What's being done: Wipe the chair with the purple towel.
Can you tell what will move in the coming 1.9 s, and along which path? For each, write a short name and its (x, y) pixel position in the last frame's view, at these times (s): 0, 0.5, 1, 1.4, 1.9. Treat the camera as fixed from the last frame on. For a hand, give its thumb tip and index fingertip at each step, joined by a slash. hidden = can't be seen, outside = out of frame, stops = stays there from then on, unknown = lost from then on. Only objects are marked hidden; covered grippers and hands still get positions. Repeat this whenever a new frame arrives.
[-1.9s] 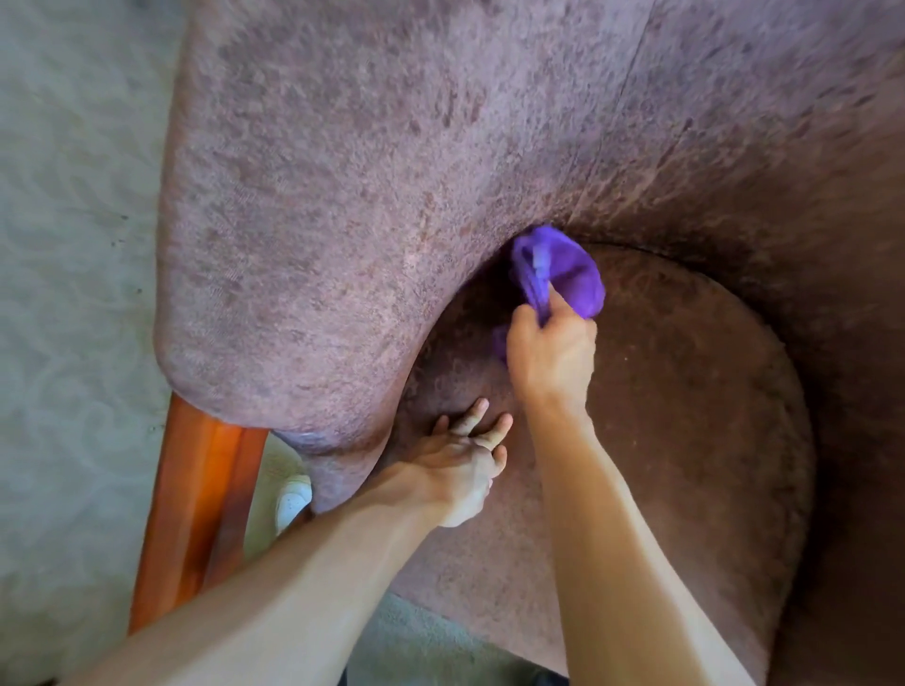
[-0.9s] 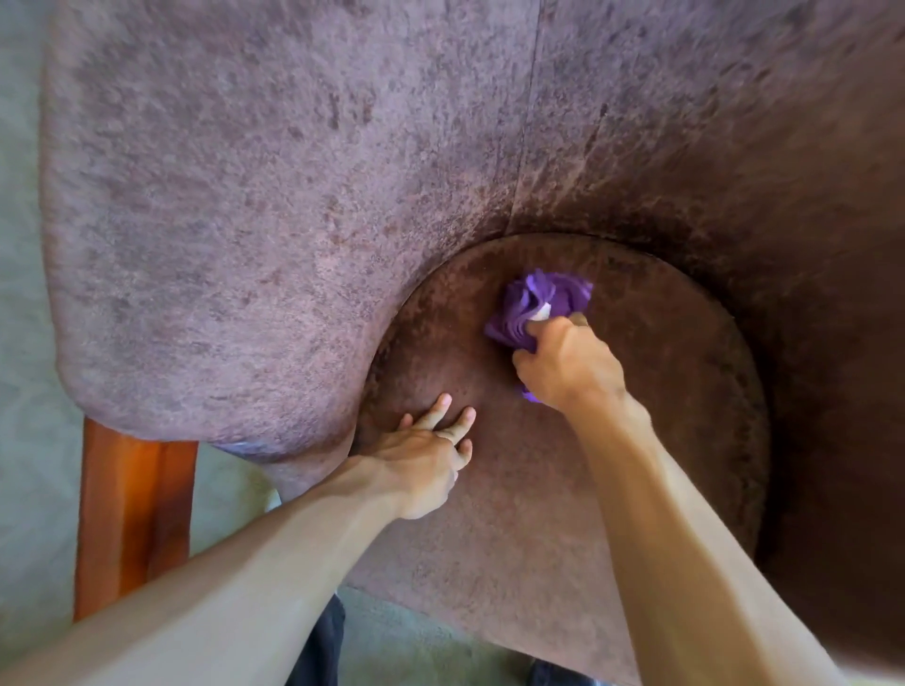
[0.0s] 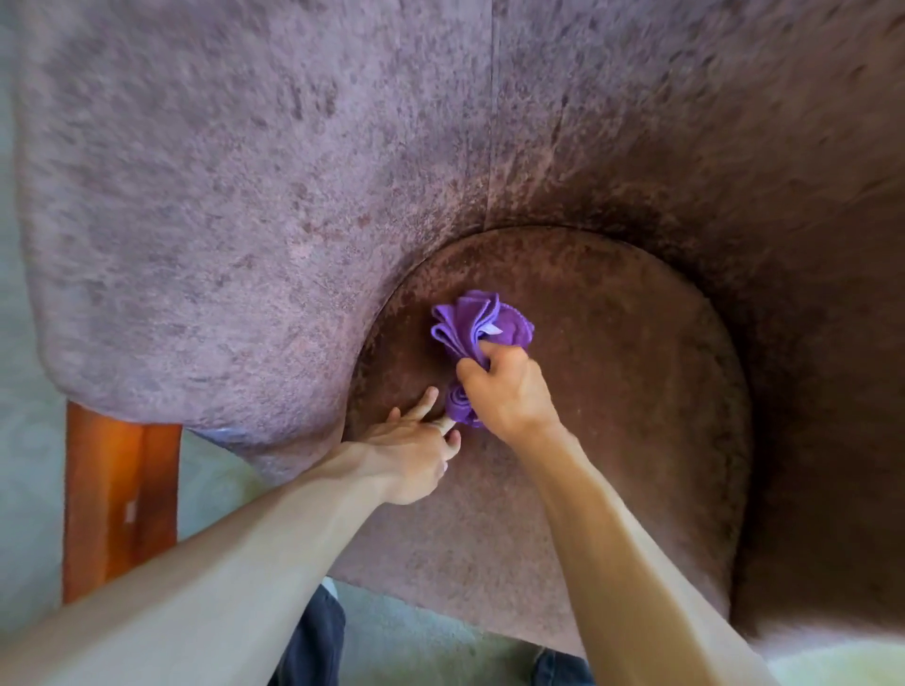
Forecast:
purple towel: (481, 332) (439, 320) (477, 319) (568, 359) (658, 405)
right hand: (463, 373)/(479, 391) (426, 363)/(433, 363) (476, 367)/(478, 347) (546, 409)/(557, 393) (602, 437)/(603, 434)

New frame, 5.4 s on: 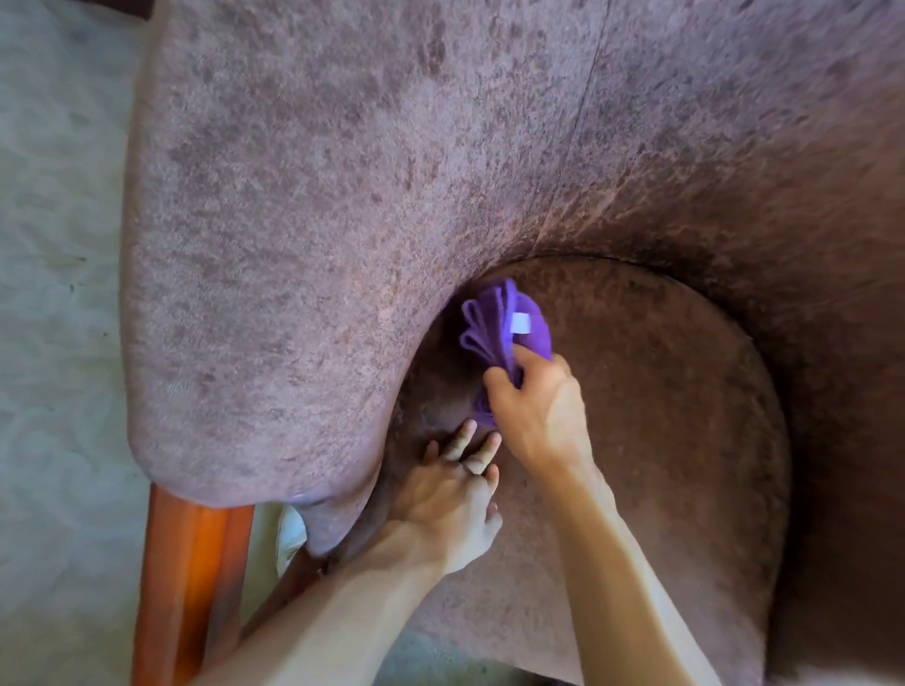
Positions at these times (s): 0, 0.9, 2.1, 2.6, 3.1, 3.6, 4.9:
purple towel: (505, 332) (630, 438) (607, 348) (528, 274) (458, 350) (449, 376) (572, 366)
left hand: (493, 496)/(491, 463) (588, 492)/(585, 381) (537, 423)/(507, 335) (512, 456)/(482, 380) (485, 499)/(442, 432) (480, 521)/(450, 459) (505, 487)/(499, 422)
right hand: (498, 371)/(509, 389) (607, 471)/(601, 474) (576, 364)/(578, 380) (509, 288)/(508, 290) (442, 385)/(448, 384) (458, 435)/(448, 409) (551, 393)/(558, 417)

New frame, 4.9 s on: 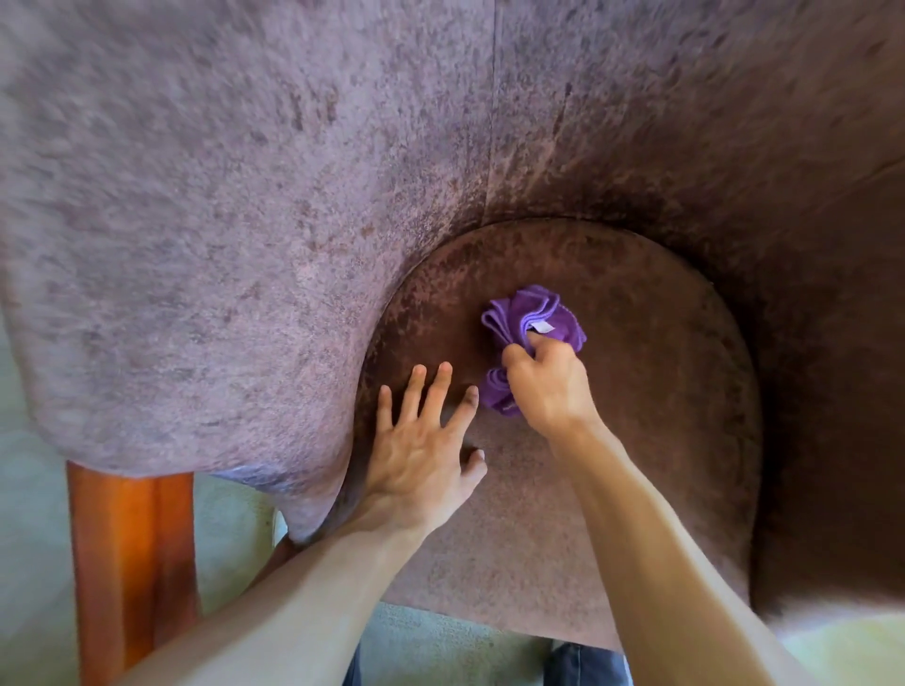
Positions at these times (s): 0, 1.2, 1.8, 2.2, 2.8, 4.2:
purple towel: (532, 325) (560, 338) (623, 373) (596, 329) (421, 382) (409, 410)
left hand: (479, 454)/(470, 392) (479, 452)/(470, 390) (479, 451)/(471, 386) (480, 449)/(472, 384) (430, 523)/(414, 465) (451, 530)/(414, 494)
right hand: (514, 354)/(522, 377) (547, 379)/(554, 364) (597, 426)/(601, 421) (557, 361)/(554, 369) (413, 439)/(415, 423) (388, 431)/(397, 412)

